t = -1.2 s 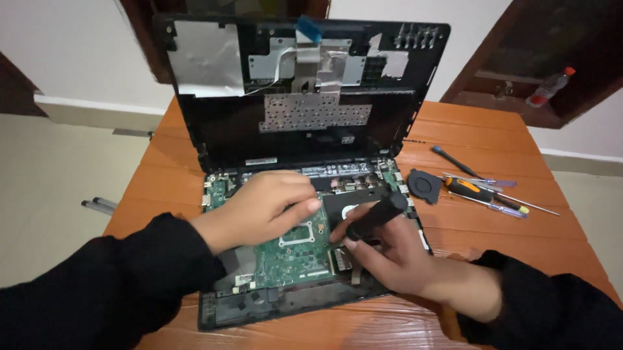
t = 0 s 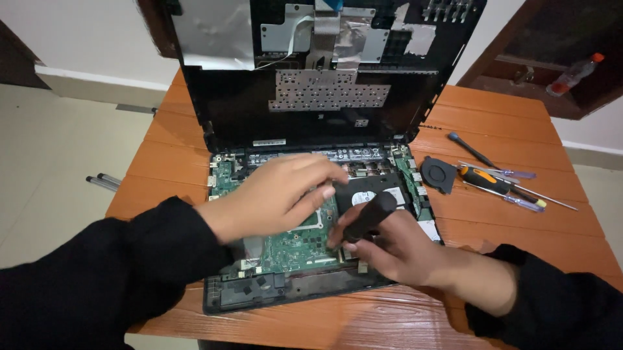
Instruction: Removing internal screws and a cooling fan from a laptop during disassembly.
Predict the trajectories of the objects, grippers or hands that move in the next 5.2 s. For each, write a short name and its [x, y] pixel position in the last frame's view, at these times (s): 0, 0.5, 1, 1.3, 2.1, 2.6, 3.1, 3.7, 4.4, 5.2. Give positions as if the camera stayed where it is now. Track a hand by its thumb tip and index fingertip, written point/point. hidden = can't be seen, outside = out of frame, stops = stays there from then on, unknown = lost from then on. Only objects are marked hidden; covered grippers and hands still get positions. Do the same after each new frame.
black-handled screwdriver: [368, 218] [355, 237] [359, 251] hidden hidden hidden hidden hidden [363, 217] [386, 167]
left hand: [330, 191]/[341, 186] [327, 219]/[371, 208] [337, 260]/[378, 232] [329, 282]/[379, 232] [331, 294]/[381, 229] [331, 268]/[358, 259] [338, 273]/[370, 265] [332, 285]/[369, 250] [318, 210]/[328, 189] [325, 250]/[329, 241]
right hand: [353, 244]/[338, 228] [351, 250]/[330, 255] [352, 254]/[334, 243] [355, 248]/[337, 245] [348, 246]/[345, 231] [354, 244]/[338, 234] [347, 255]/[334, 240] [355, 254]/[334, 221] [362, 239]/[357, 183] [384, 188]/[398, 142]

